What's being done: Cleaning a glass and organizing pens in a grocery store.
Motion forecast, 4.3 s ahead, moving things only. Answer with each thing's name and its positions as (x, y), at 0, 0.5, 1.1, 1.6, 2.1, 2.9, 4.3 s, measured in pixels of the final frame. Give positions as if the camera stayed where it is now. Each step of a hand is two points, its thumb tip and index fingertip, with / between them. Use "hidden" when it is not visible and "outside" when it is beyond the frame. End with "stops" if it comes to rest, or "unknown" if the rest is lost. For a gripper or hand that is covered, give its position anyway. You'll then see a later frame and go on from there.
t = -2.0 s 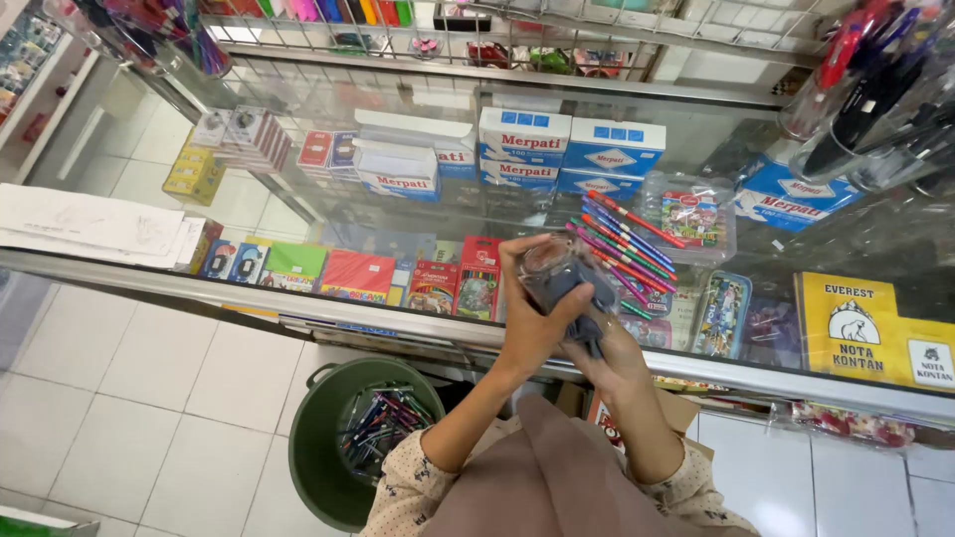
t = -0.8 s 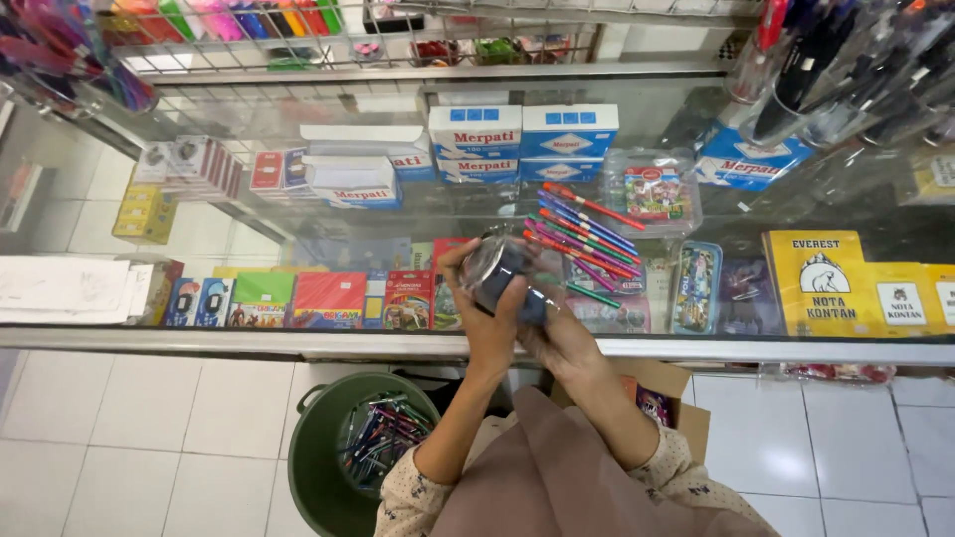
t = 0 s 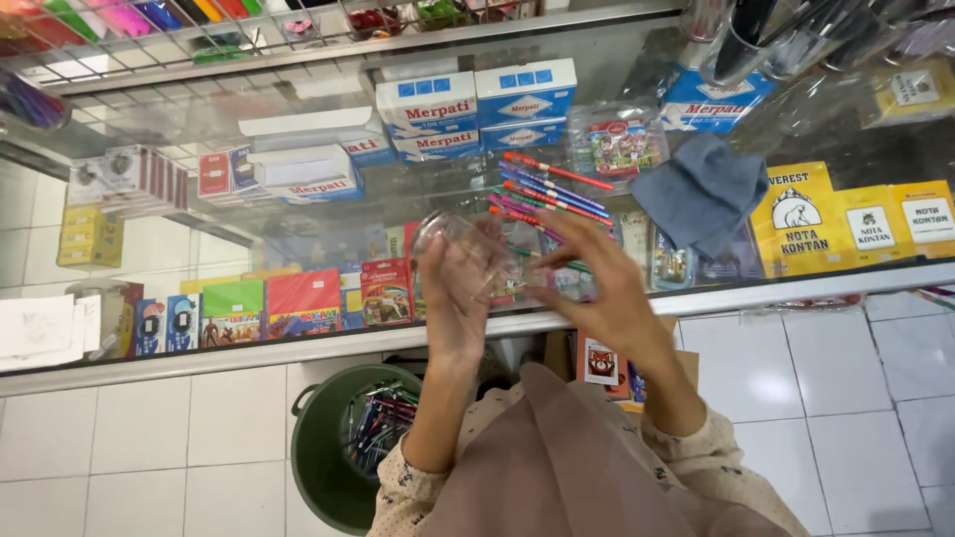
clear drinking glass: (463, 257) (490, 271) (458, 267) (481, 259) stops
bunch of colorful pens: (555, 194) (555, 194) (536, 209) (535, 185) (492, 166) (477, 212) hidden
left hand: (434, 242)/(467, 218) (500, 305)/(457, 222) (494, 280)/(437, 229) (523, 274)/(462, 227) (491, 247)/(421, 173) (487, 220)/(452, 165) outside
right hand: (532, 286)/(544, 210) (495, 245)/(482, 226) (543, 261)/(554, 179) (562, 208)/(567, 188) (471, 218)/(458, 193) (485, 252)/(476, 178) outside

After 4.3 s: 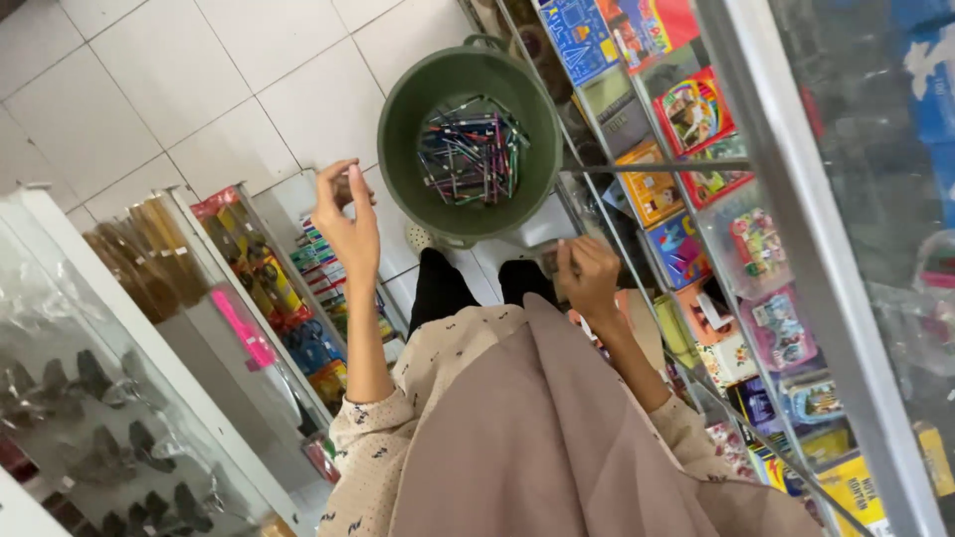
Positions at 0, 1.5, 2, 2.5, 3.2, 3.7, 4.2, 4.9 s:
bunch of pink, orange and green pens: hidden hidden hidden hidden (491, 134) (470, 105) (492, 103) (493, 121)
left hand: (355, 169)/(353, 160) (411, 67)/(420, 44) (480, 151)/(481, 148) (491, 164)/(493, 164) (482, 113)/(501, 115) (473, 113)/(483, 121) (487, 110)/(494, 100) (491, 135)/(505, 136)
right hand: (563, 240)/(557, 251) (315, 333)/(299, 349) (510, 206)/(505, 209) (548, 148)/(560, 144) (509, 148)/(503, 153) (561, 125)/(571, 119) (551, 132)/(557, 128) (577, 121)/(586, 120)

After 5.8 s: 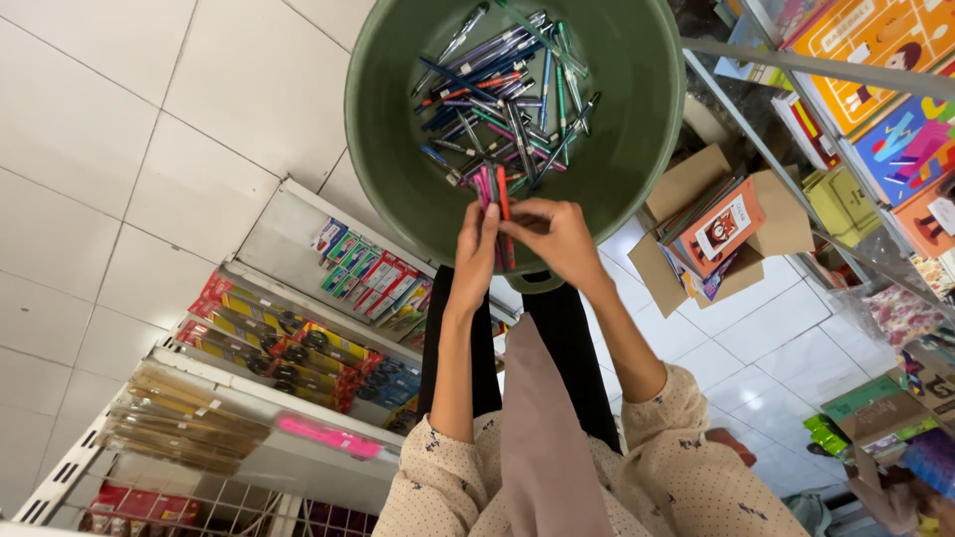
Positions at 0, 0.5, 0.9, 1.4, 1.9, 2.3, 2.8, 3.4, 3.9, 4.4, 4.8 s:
bunch of pink, orange and green pens: (491, 201) (465, 203) (471, 207) (458, 205) (453, 211) (508, 210) (470, 209) (462, 210) (476, 221) (500, 234) (494, 224)
left hand: (488, 211)/(501, 206) (476, 213)/(484, 203) (468, 211)/(486, 200) (476, 214)/(477, 203) (470, 214)/(473, 199) (518, 225)/(522, 209) (489, 213)/(488, 200) (473, 210)/(480, 199) (461, 213)/(494, 206) (442, 218)/(513, 211) (471, 215)/(508, 208)
right hand: (503, 229)/(505, 217) (525, 235)/(523, 212) (504, 259)/(480, 244) (540, 115)/(530, 91) (590, 122)/(597, 110) (534, 197)/(531, 187) (547, 154)/(548, 133) (565, 135)/(567, 126) (598, 195)/(588, 180) (538, 236)/(521, 220) (549, 245)/(537, 230)

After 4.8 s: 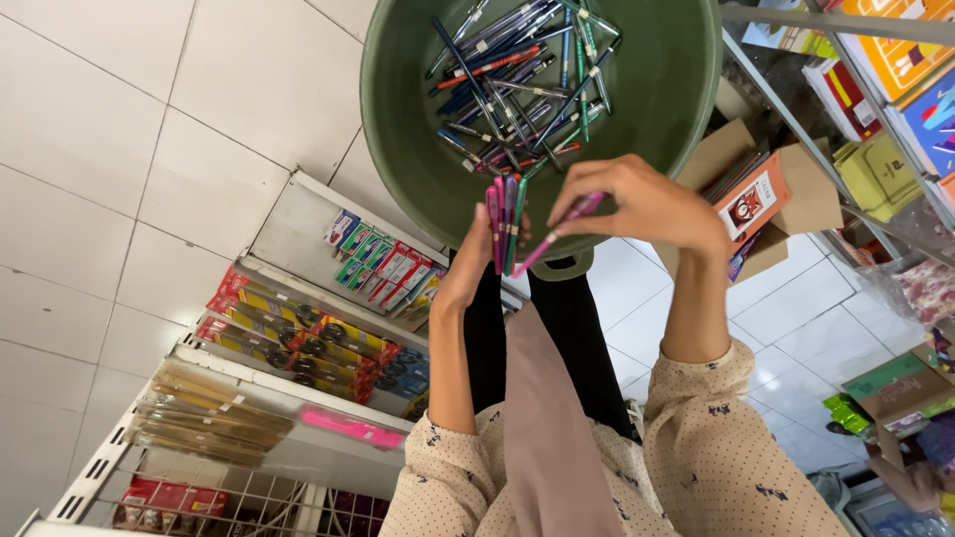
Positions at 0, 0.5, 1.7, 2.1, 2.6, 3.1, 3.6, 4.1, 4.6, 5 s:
bunch of pink, orange and green pens: (504, 216) (500, 201) (517, 203) (480, 202) (459, 220) (438, 233) (465, 249) (447, 199) (423, 185) (441, 196)
left hand: (481, 206)/(519, 200) (513, 213)/(515, 192) (536, 220)/(523, 185) (493, 201)/(500, 194) (471, 218)/(479, 217) (455, 222)/(469, 221) (446, 178)/(489, 188) (435, 156)/(454, 131) (438, 150)/(447, 150) (478, 179)/(474, 175)
right hand: (561, 236)/(549, 221) (610, 114)/(609, 104) (552, 189)/(547, 178) (558, 153)/(551, 140) (591, 163)/(593, 165) (559, 297)/(534, 276) (508, 240)/(479, 216) (472, 236)/(488, 199) (455, 268)/(497, 212) (477, 264)/(492, 238)

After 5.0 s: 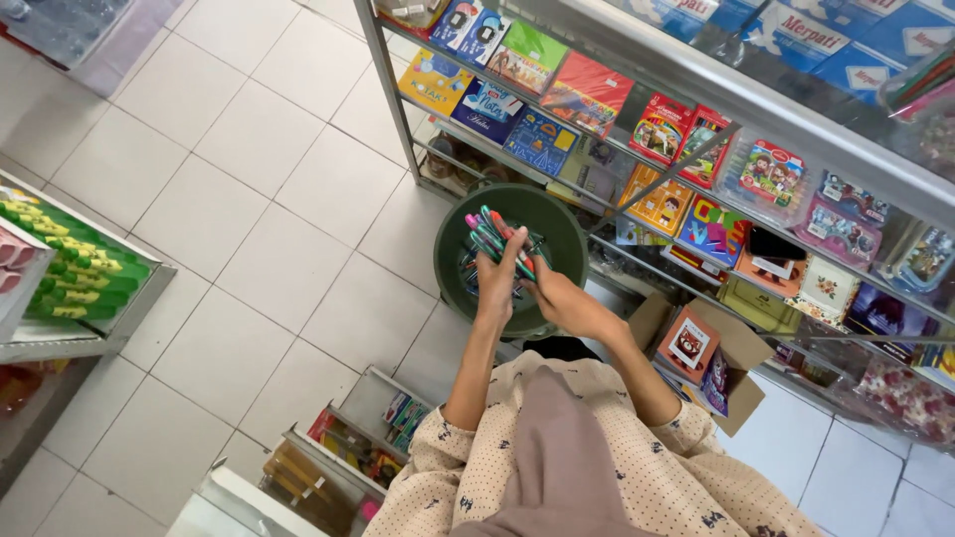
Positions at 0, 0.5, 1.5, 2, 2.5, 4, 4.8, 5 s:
clear drinking glass: (910, 95) (910, 95) (910, 95) (910, 95) (910, 95) outside outside outside
bunch of colorful pens: (928, 78) (928, 78) (928, 78) (928, 78) outside outside outside outside
bunch of pink, orange and green pens: (503, 246) (548, 244) outside outside outside outside outside outside
left hand: (522, 234)/(520, 236) (562, 208)/(555, 203) outside outside outside outside outside outside
right hand: (524, 284)/(533, 272) (551, 294)/(558, 280) (943, 135)/outside outside outside outside outside outside

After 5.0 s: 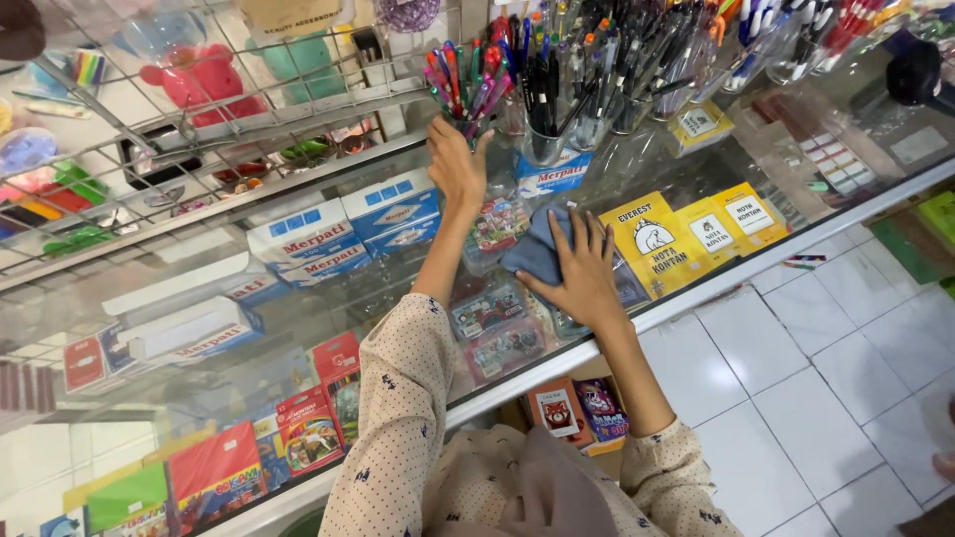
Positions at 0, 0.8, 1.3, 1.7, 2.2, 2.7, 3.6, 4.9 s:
clear drinking glass: (467, 131) (444, 133) stops
blue-grey cloth: (546, 246) (519, 271) (370, 401) (115, 455) (62, 490) (58, 483) (450, 319) (431, 360)
clear drinking glass: outside outside outside outside outside outside (298, 386) (351, 359)
bunch of purple, blue and red pens: outside outside outside outside outside outside (265, 359) (362, 273)
left hand: (491, 133)/(443, 119) (424, 249)/(396, 209) (257, 469)/(234, 447) outside outside outside (298, 408)/(219, 395) (364, 400)/(289, 370)
right hand: (520, 279)/(556, 213) (521, 264)/(521, 242) (369, 387)/(351, 371) (116, 438)/(69, 425) (108, 482)/(38, 478) (121, 484)/(38, 478) (469, 323)/(451, 299) (305, 299)/(309, 278)

